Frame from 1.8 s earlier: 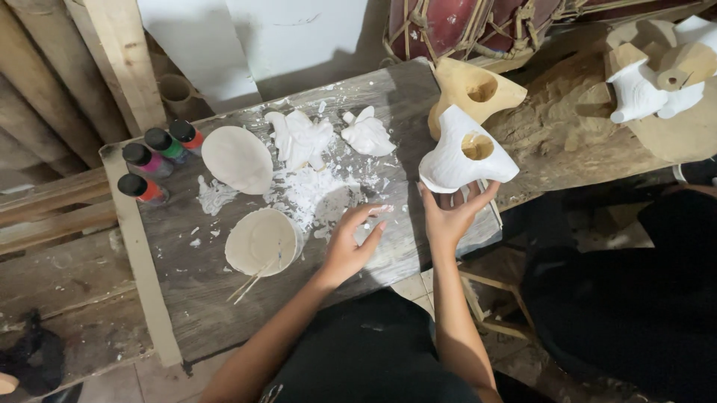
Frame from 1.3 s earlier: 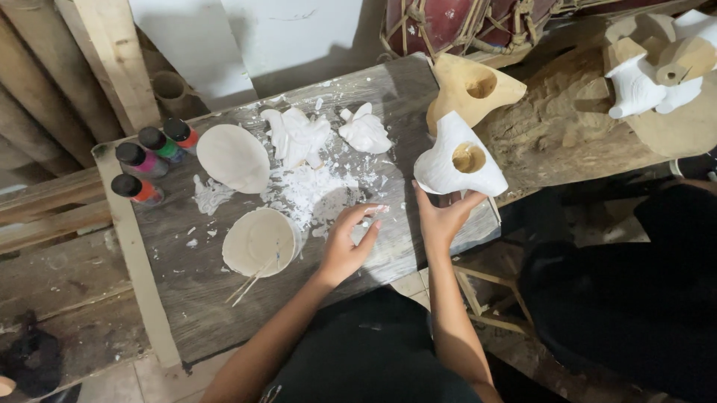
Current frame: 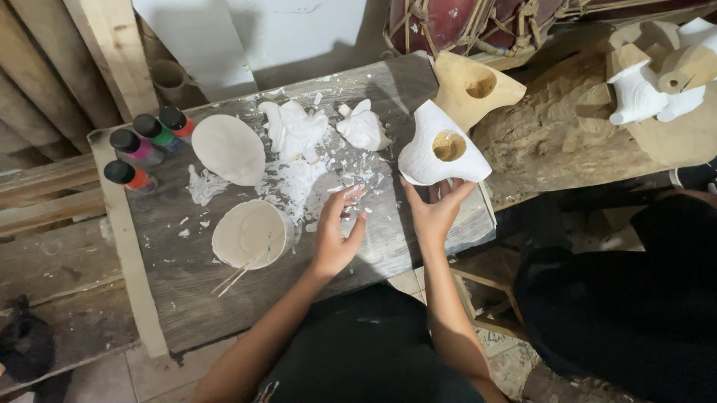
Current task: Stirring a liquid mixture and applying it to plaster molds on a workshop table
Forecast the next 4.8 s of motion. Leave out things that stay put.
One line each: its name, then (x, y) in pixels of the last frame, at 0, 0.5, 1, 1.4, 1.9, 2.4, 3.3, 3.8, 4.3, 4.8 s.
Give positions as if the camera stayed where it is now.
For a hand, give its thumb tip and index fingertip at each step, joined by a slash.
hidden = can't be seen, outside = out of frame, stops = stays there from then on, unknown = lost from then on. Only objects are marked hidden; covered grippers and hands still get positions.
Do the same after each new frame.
half-painted carved wooden ornament: (295, 130) (295, 130) (295, 130) (295, 130) (288, 128) (290, 133) (304, 174) (320, 179) stops
left hand: (364, 214)/(359, 186) (361, 220)/(360, 209) (327, 222)/(325, 202) (314, 224)/(310, 203) (305, 232)/(302, 208) (297, 240)/(296, 219) (295, 245)/(294, 227) (308, 241)/(303, 225) (317, 240)/(315, 226) (332, 208)/(317, 186)
right hand: (402, 183)/(476, 166) (395, 229)/(403, 220) (318, 181)/(329, 163) (308, 172)/(322, 159) (307, 164)/(318, 158) (315, 160)/(325, 160) (337, 196)/(333, 207) (343, 210)/(328, 218) (352, 221)/(338, 229) (342, 183)/(336, 176)

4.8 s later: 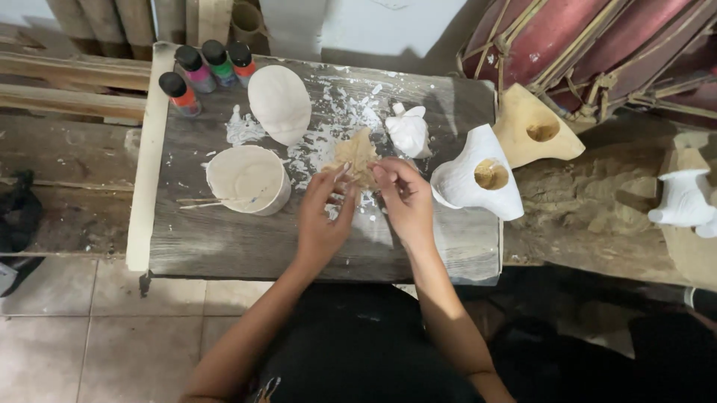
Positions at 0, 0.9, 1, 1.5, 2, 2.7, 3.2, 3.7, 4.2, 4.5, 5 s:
white plastic paint cup: (249, 180) (249, 180) (249, 180) (249, 180) (249, 180) (262, 191) (272, 168) (282, 169) (292, 172) (298, 170) (315, 170)
thin blue-handled paintbrush: hidden hidden hidden hidden hidden (249, 198) (266, 191) (278, 197) (302, 194) (319, 192) hidden
left hand: (355, 190)/(349, 164) (378, 162)/(359, 147) (377, 153)/(364, 148) (279, 134)/(287, 84) (215, 240)/(155, 135) (272, 221)/(214, 149) (285, 193)/(211, 142) (288, 181)/(231, 144) (309, 197)/(245, 143) (310, 195)/(250, 145) (328, 190)/(290, 172)
right hand: (374, 169)/(370, 160) (382, 167)/(380, 151) (383, 160)/(379, 161) (320, 176)/(312, 159) (233, 220)/(239, 199) (272, 194)/(263, 191) (251, 220)/(257, 192) (294, 207)/(275, 198) (302, 205)/(301, 215) (326, 202)/(322, 194) (335, 196)/(329, 192)

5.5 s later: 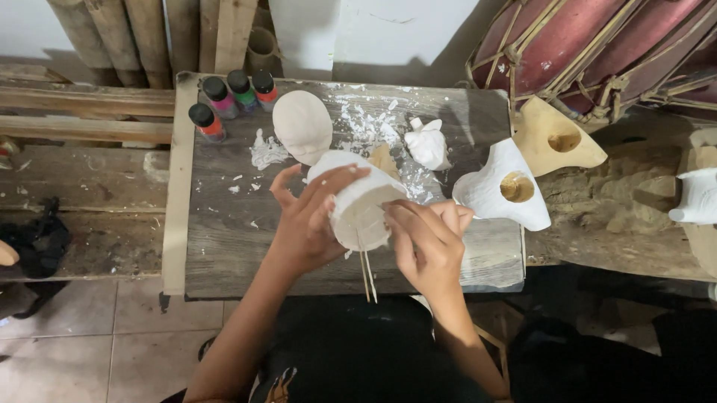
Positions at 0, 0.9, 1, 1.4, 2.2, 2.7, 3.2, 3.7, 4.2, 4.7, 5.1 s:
white plastic paint cup: (358, 201) (308, 191) (307, 189) (306, 191) (314, 194) (320, 192) (329, 193) (328, 195) (314, 188) stops
thin blue-handled paintbrush: hidden (426, 189) (420, 189) (411, 184) (400, 159) (395, 205) (361, 206) (396, 198) (412, 194) (408, 195) (407, 188)
left hand: (373, 216)/(339, 201) (331, 212)/(245, 166) (330, 207)/(244, 164) (329, 207)/(248, 163) (327, 215)/(262, 170) (339, 209)/(285, 189) (351, 210)/(313, 217) (348, 210)/(281, 186) (332, 208)/(262, 168) stops
right hand: (392, 215)/(385, 213) (451, 193)/(453, 193) (443, 191)/(443, 191) (433, 188)/(432, 186) (424, 158)/(423, 155) (406, 208)/(405, 206) (370, 199)/(358, 195) (419, 199)/(414, 191) (434, 195)/(435, 194) (427, 195)/(425, 194) (427, 188)/(425, 187)

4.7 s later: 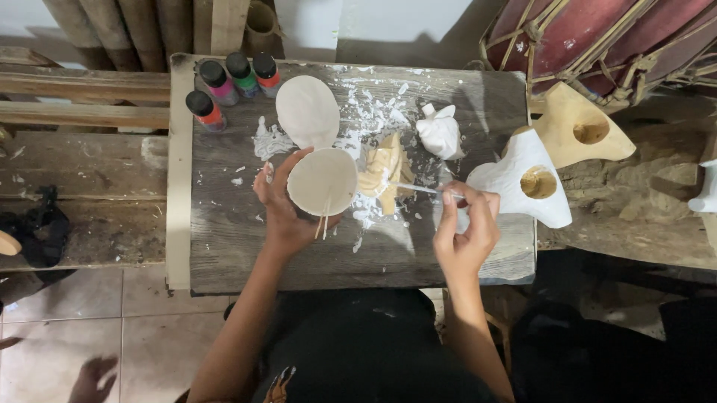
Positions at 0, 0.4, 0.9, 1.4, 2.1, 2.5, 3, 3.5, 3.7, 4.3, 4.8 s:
white plastic paint cup: (323, 182) (326, 182) (332, 188) (342, 196) (346, 202) (337, 190) (327, 181) (324, 179) (323, 178) (324, 181) (346, 205)
thin blue-handled paintbrush: (426, 189) (425, 181) (427, 188) (382, 201) (405, 213) (457, 202) (431, 205) (431, 210) (428, 211) (436, 221) (454, 226)
left hand: (343, 203)/(268, 164) (344, 204)/(273, 164) (347, 212)/(288, 162) (363, 214)/(330, 216) (366, 219)/(340, 231) (357, 212)/(299, 186) (350, 197)/(276, 161) (350, 201)/(281, 161) (349, 200)/(294, 158) (352, 201)/(278, 165) (368, 224)/(319, 218)
right hand: (448, 191)/(445, 189) (447, 183)/(445, 181) (451, 190)/(447, 191) (398, 212)/(391, 211) (418, 210)/(404, 208) (502, 205)/(495, 202) (455, 206)/(449, 206) (452, 212)/(443, 212) (444, 212)/(436, 212) (459, 222)/(449, 221) (484, 233)/(477, 228)

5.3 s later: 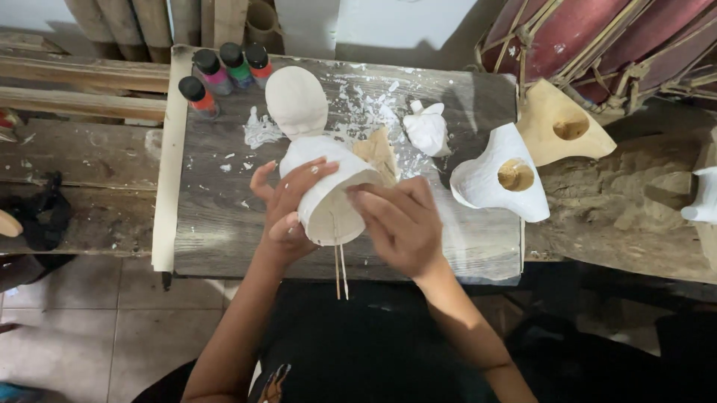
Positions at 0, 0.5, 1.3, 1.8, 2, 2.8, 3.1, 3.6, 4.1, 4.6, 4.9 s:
white plastic paint cup: (330, 189) (331, 187) (294, 163) (291, 162) (290, 161) (286, 156) (287, 159) (292, 162) (299, 176) stops
thin blue-handled paintbrush: (350, 195) (369, 189) (405, 179) (394, 179) (388, 179) (391, 176) (391, 178) (391, 176) (377, 193) (325, 187) (328, 190)
left hand: (349, 206)/(305, 215) (358, 206)/(289, 198) (322, 191)/(283, 140) (315, 191)/(279, 139) (314, 188)/(275, 139) (314, 190)/(272, 133) (312, 188)/(269, 137) (314, 189)/(259, 132) (326, 206)/(266, 169) (319, 196)/(301, 206) (322, 195)/(299, 202)
right hand: (359, 202)/(353, 197) (385, 193)/(379, 188) (416, 179)/(417, 178) (407, 181)/(407, 177) (410, 183)/(406, 177) (402, 176)/(399, 173) (408, 180)/(406, 178) (424, 181)/(421, 178) (401, 193)/(400, 194) (331, 189)/(326, 187) (344, 189)/(339, 191)

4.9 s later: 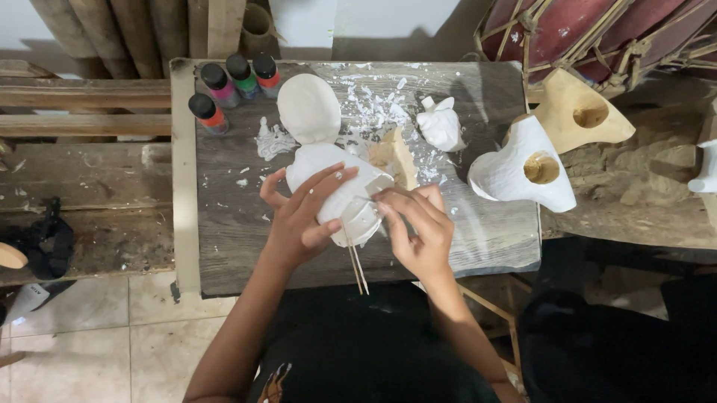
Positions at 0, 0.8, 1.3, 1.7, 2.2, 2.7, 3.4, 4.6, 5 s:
white plastic paint cup: (339, 194) (314, 178) (310, 176) (311, 175) (309, 173) (325, 181) (346, 194) (324, 174) (324, 174)
thin blue-handled paintbrush: (366, 205) (431, 172) (417, 173) (419, 176) (420, 173) (425, 180) (376, 194) (438, 191) (436, 194)
left hand: (357, 208)/(348, 224) (338, 201)/(298, 155) (339, 199)/(296, 158) (337, 197)/(292, 158) (337, 201)/(294, 155) (346, 213)/(306, 156) (367, 208)/(346, 213) (330, 214)/(281, 219) (369, 238)/(370, 212)
right hand: (383, 203)/(377, 204) (461, 172)/(459, 169) (437, 177)/(434, 175) (435, 180)/(431, 177) (443, 178)/(438, 175) (460, 186)/(458, 181) (385, 197)/(376, 190) (467, 192)/(461, 192) (463, 194)/(456, 194)

